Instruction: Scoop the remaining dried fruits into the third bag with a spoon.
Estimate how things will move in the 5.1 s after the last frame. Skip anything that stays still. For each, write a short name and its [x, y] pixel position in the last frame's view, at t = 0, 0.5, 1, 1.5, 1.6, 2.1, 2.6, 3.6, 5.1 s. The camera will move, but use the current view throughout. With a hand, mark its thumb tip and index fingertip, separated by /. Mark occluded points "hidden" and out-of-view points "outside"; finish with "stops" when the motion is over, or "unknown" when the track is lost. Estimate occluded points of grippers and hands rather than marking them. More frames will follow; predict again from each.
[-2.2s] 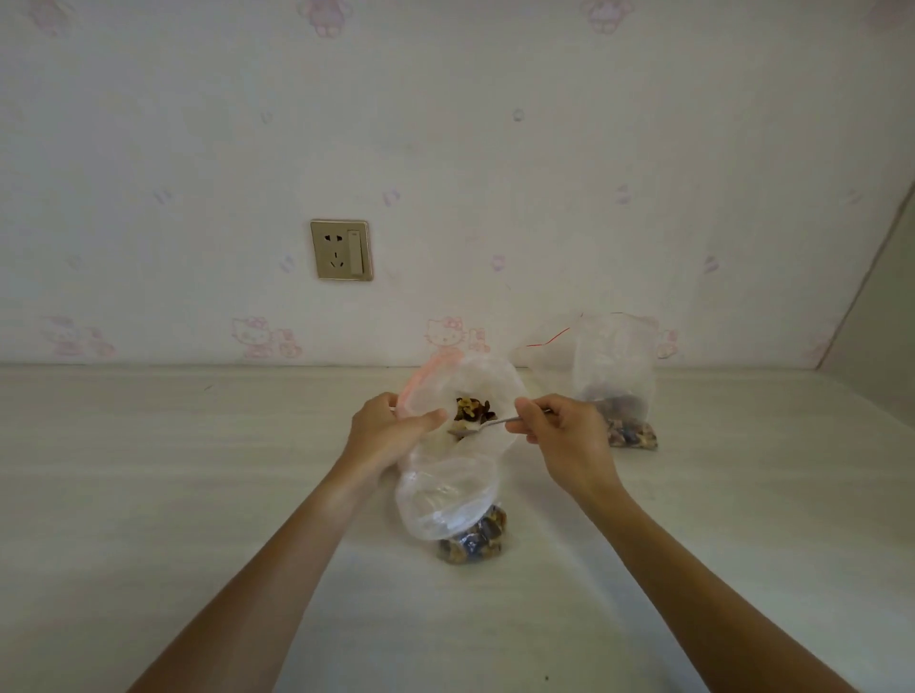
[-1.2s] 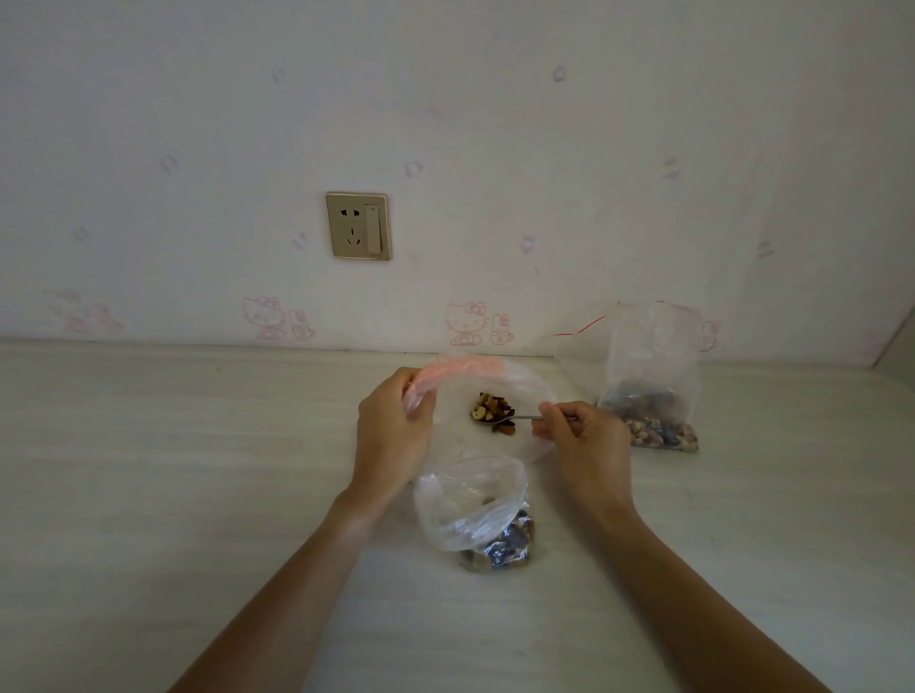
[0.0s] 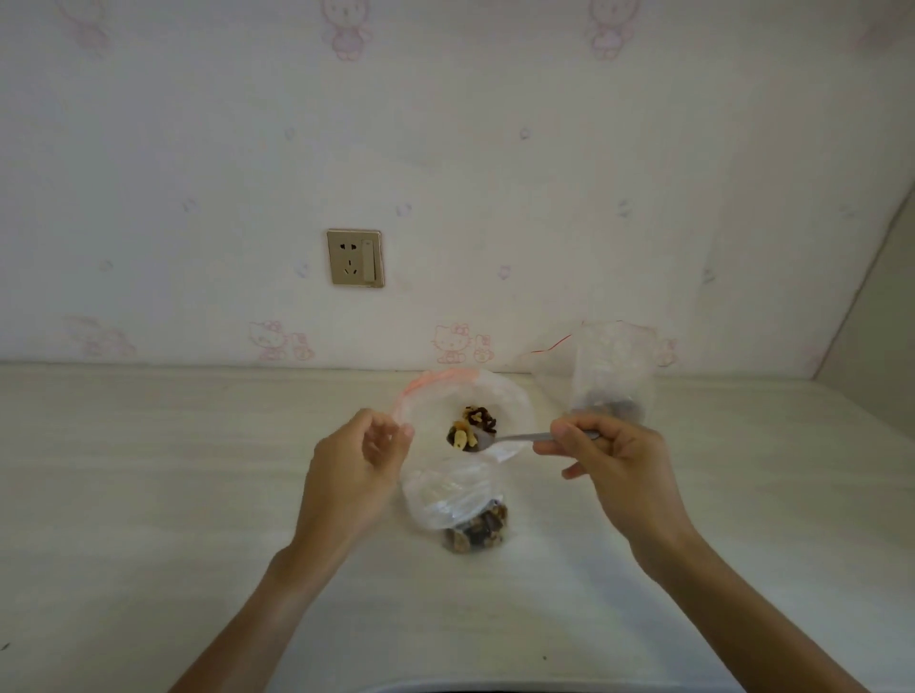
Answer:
small metal spoon: [526, 437] [514, 493] [536, 438] [532, 414] [527, 415] [517, 423] [516, 422] [532, 439] [504, 426]
left hand: [410, 427]/[398, 440] [433, 477]/[434, 476] [430, 448]/[419, 444] [490, 398]/[479, 355] [487, 388]/[474, 372] [489, 383]/[458, 387] [488, 382]/[462, 390] [431, 416]/[423, 430] [443, 410]/[408, 413]
right hand: [561, 422]/[553, 425] [542, 506]/[540, 504] [592, 426]/[576, 432] [551, 400]/[552, 407] [539, 404]/[544, 413] [537, 411]/[532, 419] [537, 411]/[528, 419] [575, 425]/[566, 433] [531, 404]/[526, 415]

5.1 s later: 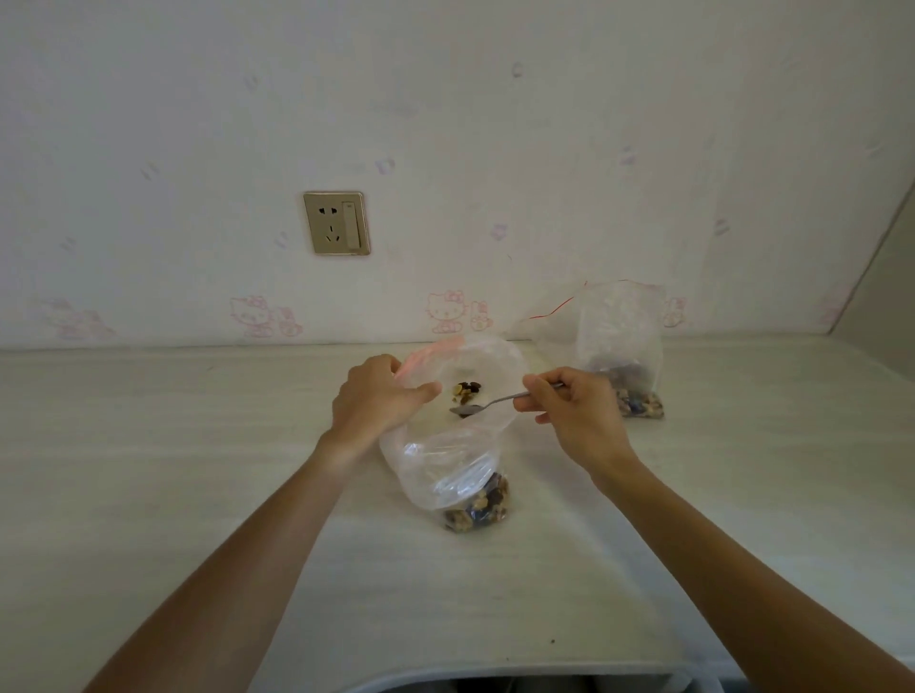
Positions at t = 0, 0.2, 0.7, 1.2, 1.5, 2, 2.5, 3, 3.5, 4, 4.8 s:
small metal spoon: [503, 399] [506, 408] [513, 398] [506, 390] [504, 387] [520, 383] [530, 406] [490, 465] [519, 407] [495, 373] [491, 383]
left hand: [439, 384]/[402, 388] [437, 377]/[421, 393] [457, 371]/[448, 380] [454, 366]/[439, 388] [447, 364]/[423, 389] [441, 362]/[419, 343] [407, 411]/[387, 439] [423, 434]/[423, 459] [403, 420]/[392, 457] [444, 355]/[397, 332] [432, 374]/[421, 401]
right hand: [531, 374]/[526, 386] [530, 383]/[529, 397] [531, 379]/[527, 387] [525, 381]/[515, 386] [524, 381]/[515, 384] [546, 370]/[540, 375] [568, 391]/[561, 398] [521, 454]/[516, 452] [566, 390]/[557, 393] [517, 364]/[512, 368] [509, 381]/[506, 385]

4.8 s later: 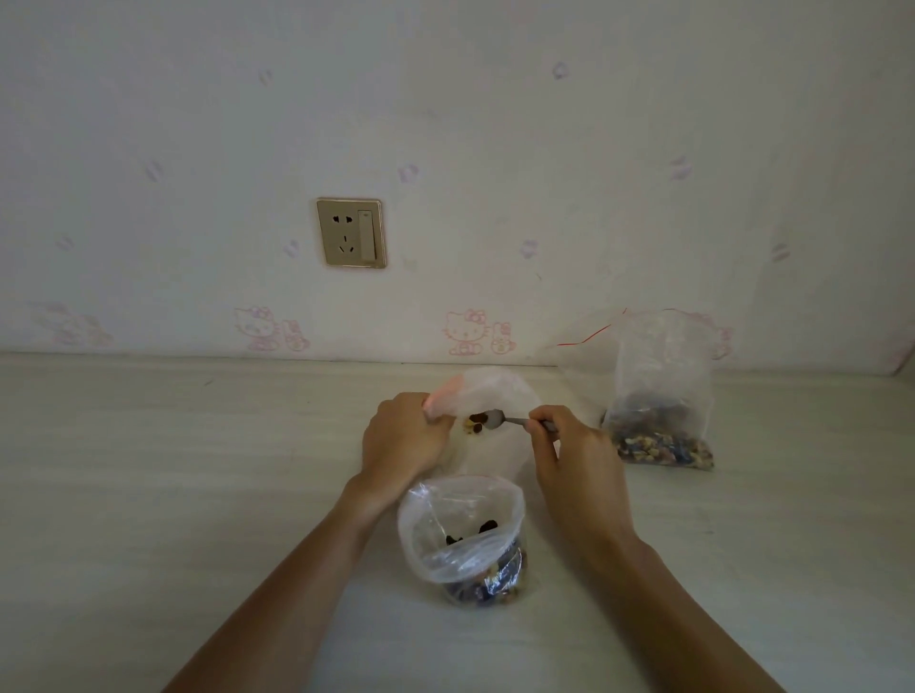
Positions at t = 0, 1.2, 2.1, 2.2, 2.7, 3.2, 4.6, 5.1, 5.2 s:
small metal spoon: [516, 421] [521, 427] [526, 432] [526, 432] [524, 437] [534, 422] [534, 559] [546, 423] [534, 420]
left hand: [449, 405]/[435, 434] [438, 396]/[445, 401] [439, 416]/[441, 419] [441, 417]/[443, 412] [458, 410]/[452, 401] [443, 403]/[454, 403] [430, 492]/[435, 526] [434, 487]/[437, 514] [434, 487]/[439, 512]
right hand: [537, 420]/[532, 424] [553, 426]/[544, 429] [554, 422]/[547, 428] [552, 423]/[545, 427] [550, 434]/[542, 438] [570, 419]/[562, 419] [591, 564]/[568, 545] [595, 420]/[585, 420] [575, 418]/[566, 418]

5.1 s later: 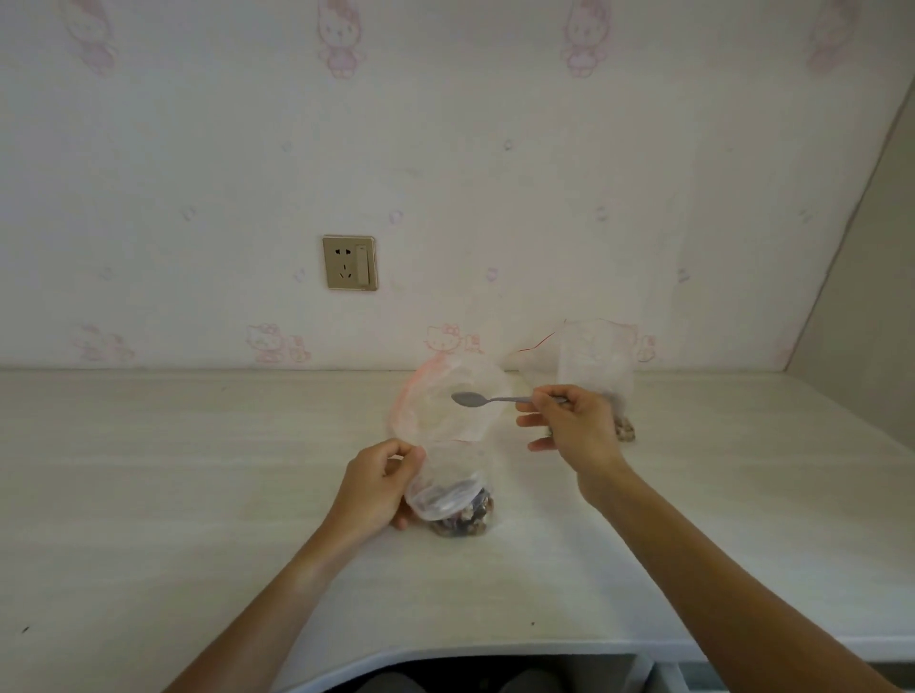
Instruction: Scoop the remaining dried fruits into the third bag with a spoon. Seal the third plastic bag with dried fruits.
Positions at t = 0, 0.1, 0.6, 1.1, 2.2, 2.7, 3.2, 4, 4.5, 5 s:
small metal spoon: [503, 399] [495, 400] [470, 426] stops
left hand: [420, 449]/[423, 470] [420, 450]/[424, 469] [399, 431]/[418, 453] [418, 445]/[434, 473] [422, 474]/[429, 467] [402, 476]/[401, 478] [405, 465]/[414, 468] [419, 454]/[422, 472] [432, 457]/[428, 455] [420, 446]/[400, 449]
right hand: [538, 395]/[531, 395] [526, 396]/[519, 397] [495, 409]/[512, 413] [486, 454]/[483, 487] [499, 463]/[487, 469] [493, 480]/[509, 484] [500, 452]/[482, 473] [494, 468]/[492, 486] [500, 454]/[489, 472] [492, 448]/[507, 445]

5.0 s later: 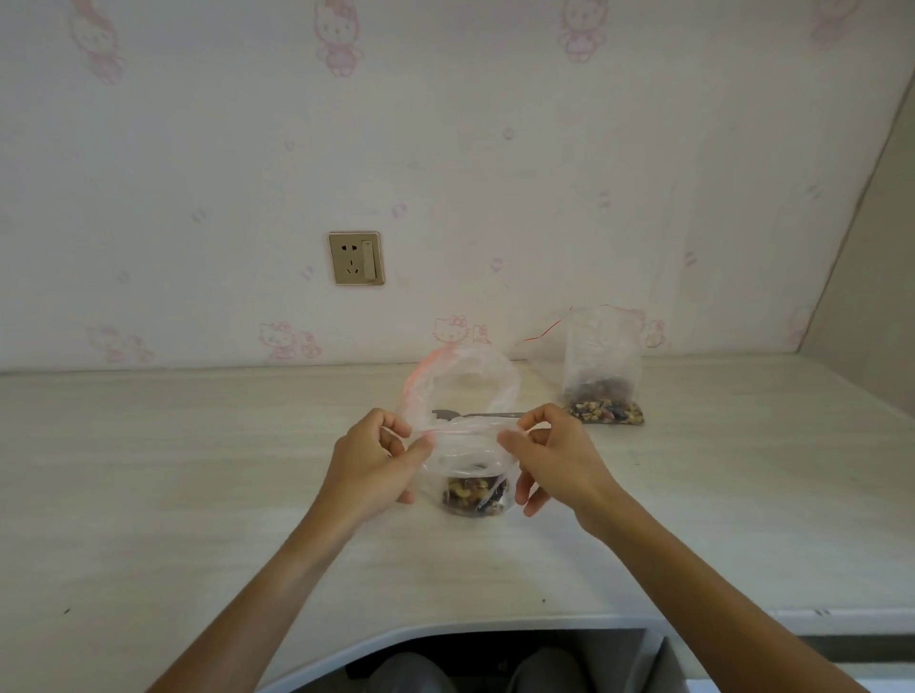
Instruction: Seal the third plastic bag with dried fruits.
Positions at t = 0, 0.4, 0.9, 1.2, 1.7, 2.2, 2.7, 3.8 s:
left hand: [429, 436]/[410, 439] [427, 443]/[428, 448] [417, 458]/[409, 451] [428, 445]/[412, 464] [447, 441]/[452, 466] [438, 453]/[446, 464] [462, 456]/[451, 449] [443, 430]/[442, 432]
right hand: [500, 435]/[515, 432] [521, 436]/[509, 450] [508, 452]/[515, 465] [526, 446]/[515, 458] [488, 447]/[476, 468] [484, 451]/[486, 464] [492, 453]/[479, 457] [504, 432]/[498, 439]

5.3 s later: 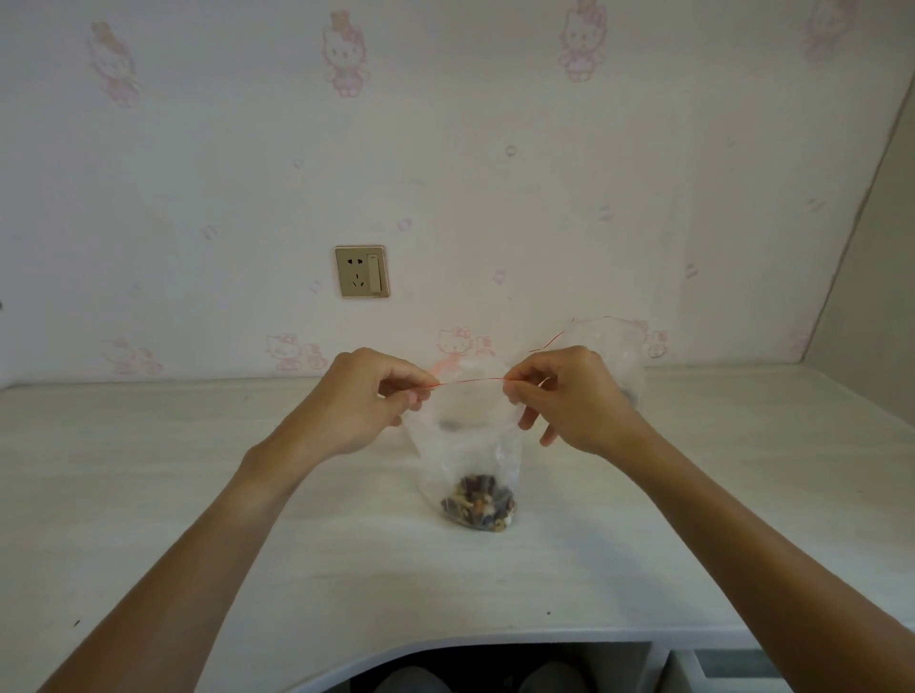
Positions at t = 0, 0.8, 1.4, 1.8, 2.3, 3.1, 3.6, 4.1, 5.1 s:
clear zip bag of dried fruits: [472, 457] [468, 458] [462, 458] [459, 458] [459, 459] [457, 473] [450, 473] [454, 467] [447, 474]
left hand: [410, 394]/[437, 381] [437, 429]/[434, 413] [442, 407]/[433, 403] [447, 408]/[423, 392] [440, 377]/[428, 382] [453, 379]/[449, 396] [459, 396]/[449, 380] [456, 374]/[448, 392] [466, 388]/[459, 385]
right hand: [512, 383]/[508, 390] [472, 408]/[466, 411] [460, 400]/[467, 400] [466, 382]/[468, 395] [470, 395]/[490, 399] [471, 391]/[479, 421] [482, 402]/[476, 401] [493, 392]/[488, 394] [479, 390]/[478, 388]

